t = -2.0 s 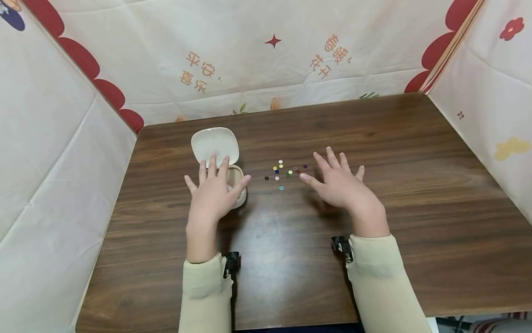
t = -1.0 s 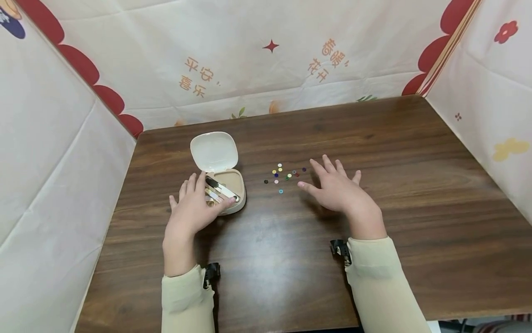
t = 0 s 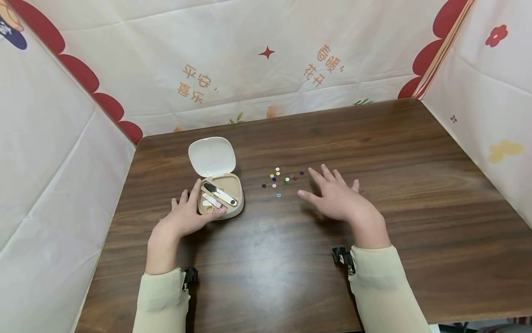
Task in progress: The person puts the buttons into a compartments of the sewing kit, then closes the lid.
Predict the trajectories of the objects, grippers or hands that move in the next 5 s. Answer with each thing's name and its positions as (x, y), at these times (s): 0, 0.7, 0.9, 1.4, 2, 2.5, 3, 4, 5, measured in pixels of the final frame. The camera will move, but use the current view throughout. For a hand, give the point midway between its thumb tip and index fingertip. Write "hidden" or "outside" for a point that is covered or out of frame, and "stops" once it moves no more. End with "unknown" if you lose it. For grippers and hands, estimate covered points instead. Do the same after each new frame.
cream sewing kit with hinged lid: (217, 178) (217, 178) (217, 178) (215, 178) (216, 178) (216, 178) (215, 178) (222, 175) (230, 177)
dark purple button: (302, 173) (302, 173) (302, 173) (302, 173) (301, 173) hidden hidden (266, 184) (251, 192)
left hand: (220, 193) (222, 194) (222, 194) (223, 193) (221, 193) (221, 193) (221, 193) (229, 191) (237, 193)
right hand: (311, 180) (310, 182) (311, 184) (311, 172) (312, 174) (311, 175) (312, 172) (281, 185) (264, 190)

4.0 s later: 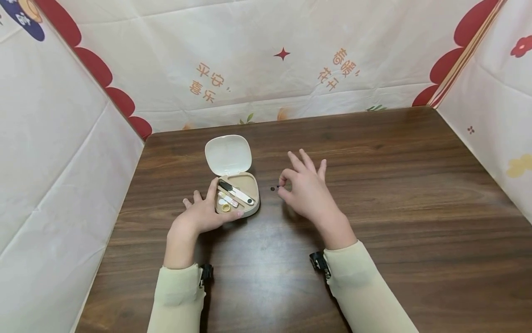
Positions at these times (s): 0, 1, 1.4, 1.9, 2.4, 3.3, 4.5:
dark purple button: (277, 188) (260, 195) stops
right hand: (292, 189) (274, 193) (283, 182) (302, 196) stops

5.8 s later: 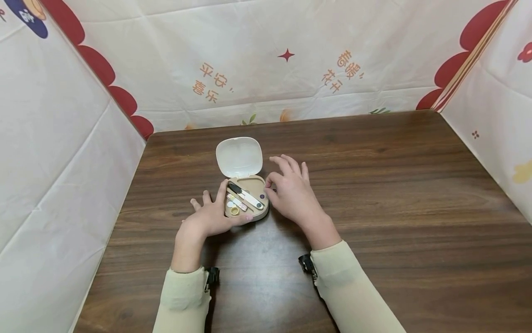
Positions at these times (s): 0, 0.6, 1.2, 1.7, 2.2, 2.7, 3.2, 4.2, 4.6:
right hand: (277, 190) (271, 192) (268, 193) (269, 189) (278, 184) (303, 177) (325, 180) (316, 186) (317, 186)

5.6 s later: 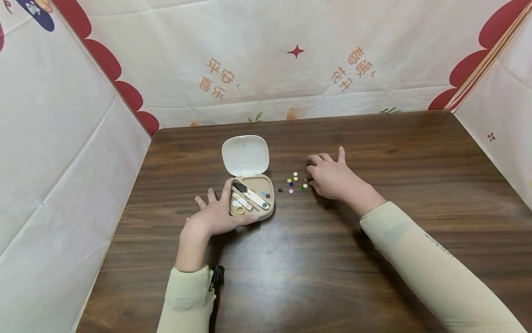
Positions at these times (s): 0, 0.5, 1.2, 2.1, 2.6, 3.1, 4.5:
right hand: (320, 183) (324, 188) (323, 186) (298, 191) (282, 192) (278, 192) (297, 177)

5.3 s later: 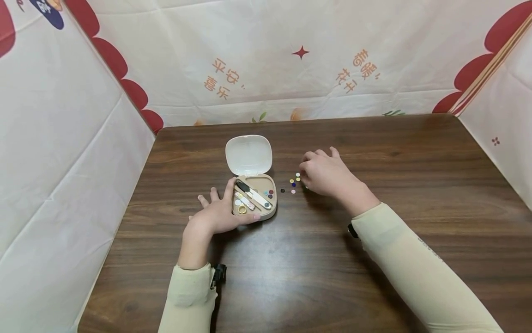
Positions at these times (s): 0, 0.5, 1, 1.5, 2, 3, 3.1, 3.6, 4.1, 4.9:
pale yellow-green button: hidden (307, 187) (307, 186) (307, 187) hidden hidden hidden hidden hidden (261, 190)
right hand: (313, 177) (317, 181) (317, 188) (317, 190) (319, 189) (298, 179) (295, 180) (280, 184) (278, 188) (275, 186)

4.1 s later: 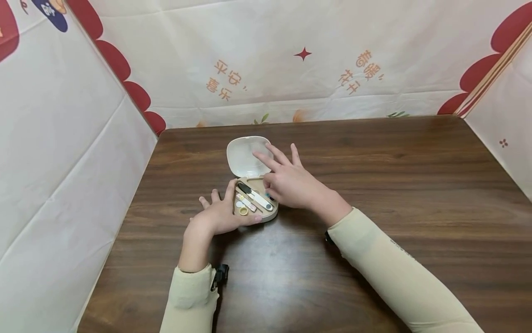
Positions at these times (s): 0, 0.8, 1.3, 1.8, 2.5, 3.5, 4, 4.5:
right hand: (280, 190) (276, 188) (285, 178) (299, 177) (315, 183) (322, 185) stops

